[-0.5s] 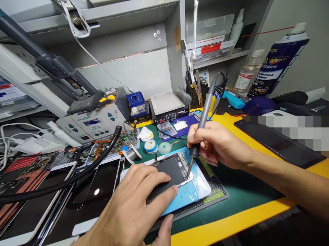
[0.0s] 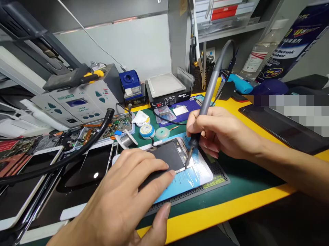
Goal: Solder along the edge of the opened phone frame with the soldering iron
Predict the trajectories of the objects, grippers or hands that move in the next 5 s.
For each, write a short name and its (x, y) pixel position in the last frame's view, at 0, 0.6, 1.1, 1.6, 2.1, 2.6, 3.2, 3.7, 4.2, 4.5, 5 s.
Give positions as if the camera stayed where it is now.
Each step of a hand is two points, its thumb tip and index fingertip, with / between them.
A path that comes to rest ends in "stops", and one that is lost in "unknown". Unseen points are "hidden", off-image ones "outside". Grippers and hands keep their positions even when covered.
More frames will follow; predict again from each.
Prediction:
grey soldering iron: (205, 111) (207, 111) (215, 106) (214, 105) (213, 105) (212, 106) (215, 96) (216, 98) (214, 99) (214, 97) (235, 87)
opened phone screen frame: (160, 163) (166, 165) (157, 165) (156, 160) (156, 161) (158, 161) (157, 167) stops
left hand: (159, 198)/(176, 178) (159, 185)/(167, 162) (158, 176)/(164, 156) (152, 167)/(157, 153) (156, 167)/(159, 155) (156, 173)/(162, 153) (155, 181)/(164, 165) (90, 145)/(92, 137) (100, 131)/(98, 132) (108, 129)/(107, 134) (133, 128)/(136, 138)
right hand: (188, 129)/(198, 135) (191, 117)/(207, 124) (197, 117)/(205, 129) (194, 114)/(211, 126) (195, 115)/(203, 125) (191, 117)/(200, 127) (193, 118)/(201, 122) (195, 117)/(201, 122) (189, 104)/(202, 120) (189, 105)/(203, 119) (191, 89)/(184, 98)

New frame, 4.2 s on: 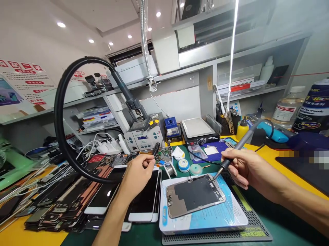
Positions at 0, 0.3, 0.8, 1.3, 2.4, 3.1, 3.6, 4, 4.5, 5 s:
grey soldering iron: (236, 150) (237, 150) (252, 144) (260, 158) (254, 174) (234, 152) (235, 155) (234, 158) (233, 158) (241, 168)
opened phone screen frame: (194, 195) (194, 195) (194, 195) (194, 195) (202, 191) (202, 189) (203, 191) (203, 193) (203, 190) (202, 190)
left hand: (157, 158)/(154, 159) (161, 158)/(158, 161) (187, 162)/(184, 168) (203, 176)/(204, 184) (194, 185)/(199, 191) (196, 194)/(202, 199) unknown
right hand: (219, 151)/(230, 164) (219, 152)/(231, 163) (220, 143)/(215, 145) (213, 159)/(207, 153) (212, 165)/(210, 161) (220, 160)/(230, 167) (216, 175)/(224, 181) (216, 175)/(224, 180) (217, 170)/(222, 174) (217, 182)/(226, 187)

